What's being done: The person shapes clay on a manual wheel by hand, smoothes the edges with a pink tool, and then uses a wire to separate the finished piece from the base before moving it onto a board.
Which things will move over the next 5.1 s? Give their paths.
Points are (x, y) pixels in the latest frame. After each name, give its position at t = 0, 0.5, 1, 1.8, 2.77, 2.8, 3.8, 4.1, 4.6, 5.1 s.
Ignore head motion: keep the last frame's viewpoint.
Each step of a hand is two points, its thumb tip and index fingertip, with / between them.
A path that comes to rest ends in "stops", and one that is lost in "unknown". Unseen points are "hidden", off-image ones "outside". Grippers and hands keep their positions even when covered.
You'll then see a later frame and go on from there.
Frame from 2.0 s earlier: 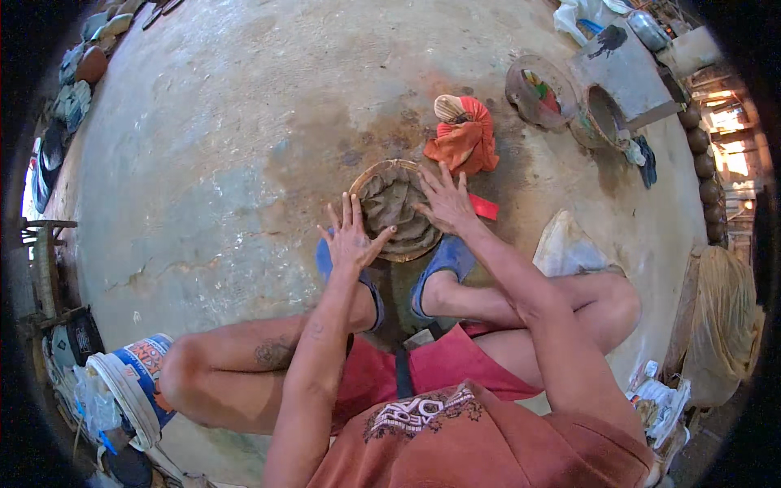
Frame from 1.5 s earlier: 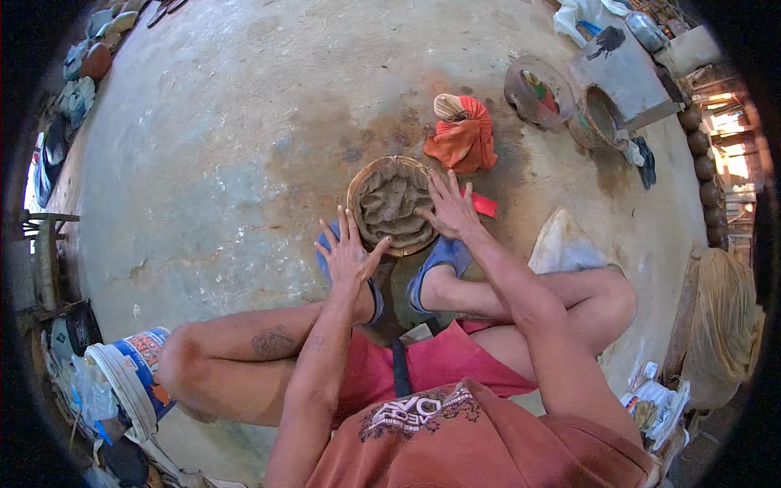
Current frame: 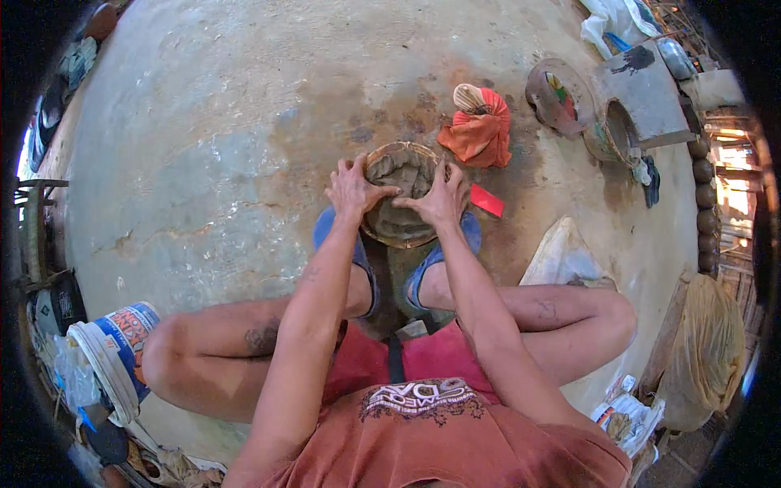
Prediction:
left hand: (398, 193)/(366, 151) (398, 168)/(371, 144) (402, 172)/(380, 148) (364, 221)/(359, 152) (402, 233)/(371, 163) (406, 231)/(372, 161) (374, 214)/(348, 166) (372, 210)/(349, 165) (367, 208)/(350, 167) (386, 212)/(355, 160)
right hand: (396, 203)/(446, 158) (406, 187)/(442, 148) (405, 176)/(441, 146) (430, 207)/(438, 169) (416, 236)/(452, 175) (416, 233)/(454, 174) (426, 215)/(459, 184) (435, 214)/(454, 187) (429, 197)/(454, 186) (428, 202)/(462, 182)

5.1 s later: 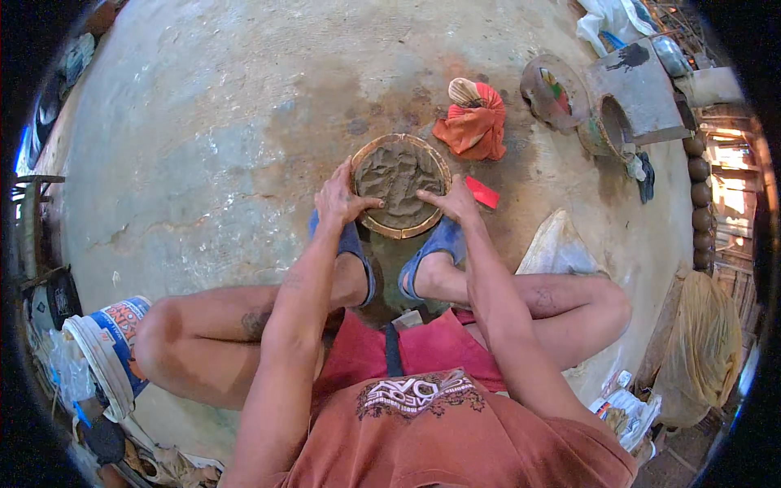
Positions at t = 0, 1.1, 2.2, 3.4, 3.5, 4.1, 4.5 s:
left hand: (377, 206)/(346, 155) (416, 213)/(397, 165) (353, 148)/(358, 148) (345, 137)/(363, 145) (332, 141)/(360, 149) (325, 147)/(355, 144) (309, 150)/(341, 150)
right hand: (419, 196)/(452, 177) (424, 184)/(454, 166) (428, 134)/(445, 122) (371, 128)/(383, 100) (359, 135)/(367, 105) (342, 145)/(351, 110) (334, 149)/(342, 118)

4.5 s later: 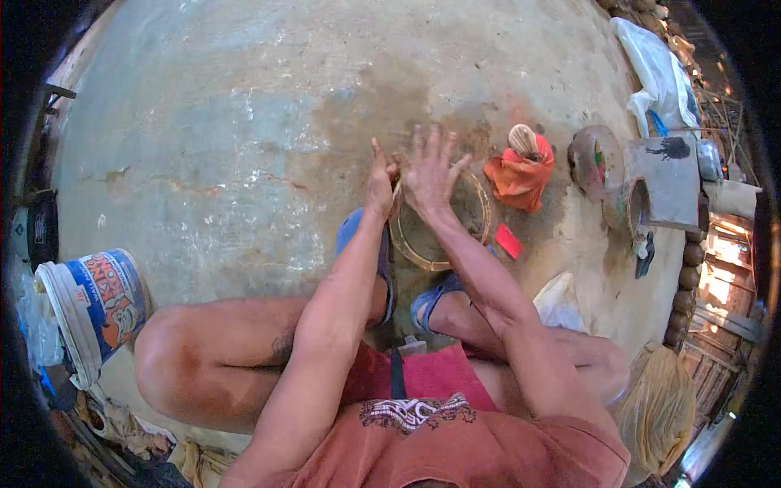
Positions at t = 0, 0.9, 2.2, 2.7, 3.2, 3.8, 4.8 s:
left hand: (369, 147)/(399, 158) (420, 160)/(412, 143) (464, 153)/(461, 163) (470, 150)/(464, 160) (467, 152)/(463, 162) (472, 152)/(466, 161) (461, 149)/(459, 164)
right hand: (398, 158)/(416, 130) (451, 136)/(469, 113) (492, 165)/(506, 152) (496, 182)/(517, 171) (486, 199)/(507, 185) (481, 186)/(509, 169) (474, 162)/(507, 150)

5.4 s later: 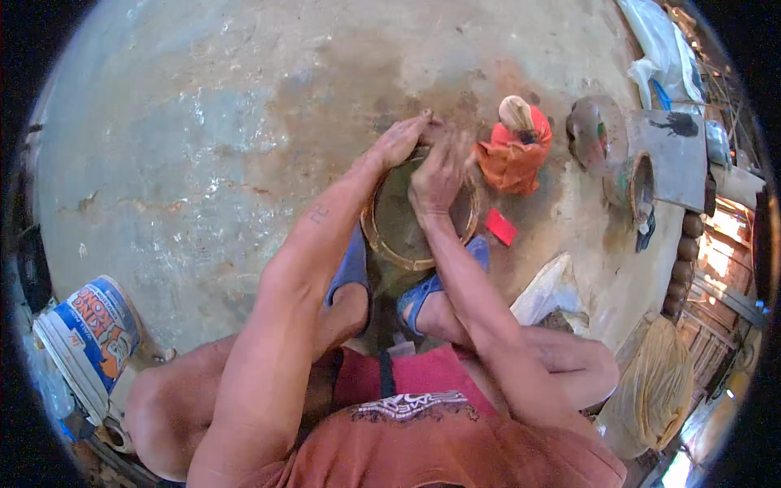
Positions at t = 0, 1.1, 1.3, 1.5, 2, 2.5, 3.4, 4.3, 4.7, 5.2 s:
flat pink scraper: (500, 227) (500, 227) (500, 227) (500, 227) (500, 227) (500, 226) (569, 215) (630, 141) (697, 119) (480, 132)
left hand: (428, 112)/(439, 126) (420, 105)/(440, 126) (411, 105)/(440, 129) (424, 99)/(454, 124) (395, 117)/(393, 99) (232, 167)/(243, 113) (444, 275)/(461, 220) (378, 219)/(380, 160) (172, 178)/(118, 128) (295, 384)/(209, 294)
right hand: (433, 149)/(448, 126) (389, 162)/(417, 139) (389, 163)/(413, 139) (406, 162)/(422, 127) (614, 186)/(613, 153) (486, 231)/(499, 213) (549, 219)/(548, 217) (616, 139)/(619, 141) (695, 108)/(695, 101) (473, 122)/(471, 111)

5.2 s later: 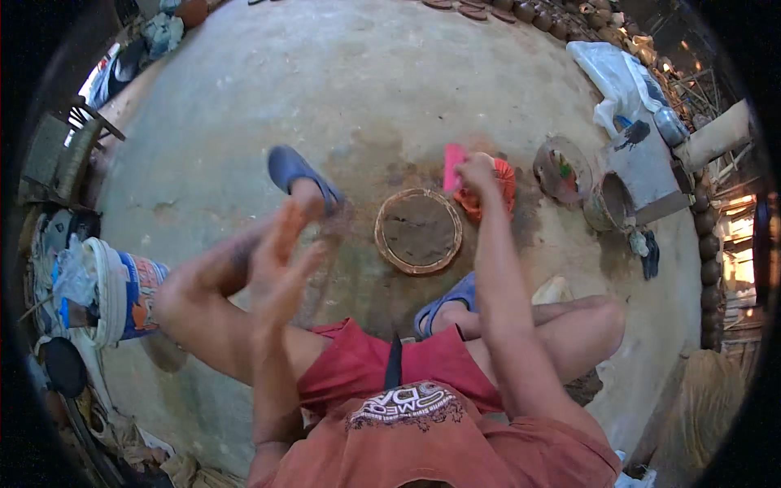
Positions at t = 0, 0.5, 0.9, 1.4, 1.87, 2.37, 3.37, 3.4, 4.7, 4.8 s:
round bamboo-rimmed mold filled with clay: (417, 231) (428, 235) (425, 237) (420, 234) (422, 233) (435, 235) (425, 234) (426, 233) (422, 232) (416, 231)
flat pink scraper: (454, 167) (447, 195) (411, 198) (385, 219) (397, 253) (388, 241) (414, 245) (417, 250) (441, 230) (428, 235)
left hand: (319, 245)/(285, 205) (423, 267)/(385, 251) (429, 276)/(385, 256) (431, 273)/(380, 254) (429, 272)/(382, 252) (450, 277)/(404, 269) (436, 272)/(395, 262) (437, 272)/(395, 261) (442, 278)/(397, 270) (436, 279)/(391, 270)
right hand: (456, 169)/(456, 165) (455, 204)/(455, 198) (428, 210)/(422, 201) (411, 226)/(402, 220) (429, 252)/(412, 248) (415, 247)/(400, 241) (442, 250)/(427, 241) (447, 258)/(432, 249) (465, 252)/(458, 237) (451, 257)/(446, 243)

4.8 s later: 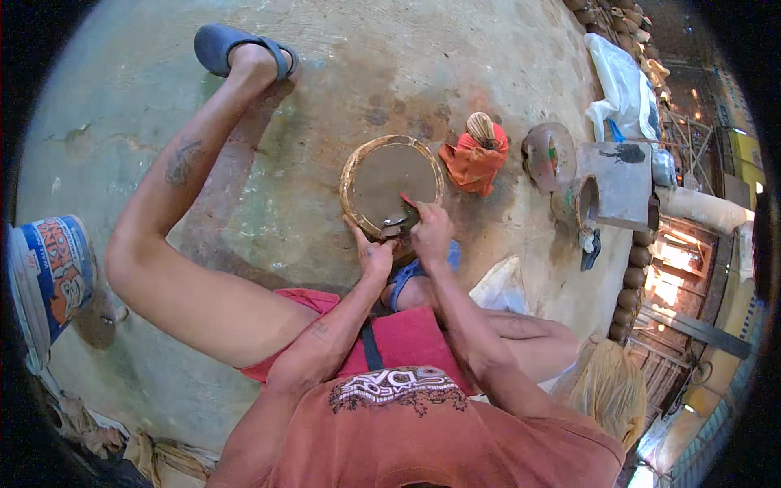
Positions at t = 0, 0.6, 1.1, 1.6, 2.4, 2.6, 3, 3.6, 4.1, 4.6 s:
flat pink scraper: (408, 200) (424, 208) (372, 199) (432, 152) (369, 192) (390, 227) (395, 180) (381, 209) (425, 161) (382, 210)
left hand: (397, 241)/(345, 220) (386, 232)/(343, 193) (364, 212)/(350, 193) (338, 214)/(349, 214) (392, 241)/(392, 249) (390, 243)/(390, 241) (384, 239)/(380, 233) (383, 240)/(380, 236) (381, 237)/(371, 215) (361, 223)/(365, 220)
right hand: (420, 221)/(417, 204) (427, 221)/(426, 216) (373, 209)/(374, 205) (427, 159)/(430, 156) (392, 197)/(380, 183) (405, 230)/(392, 222) (411, 197)/(402, 180) (403, 221)/(391, 208) (441, 174)/(433, 160) (385, 234)/(387, 224)

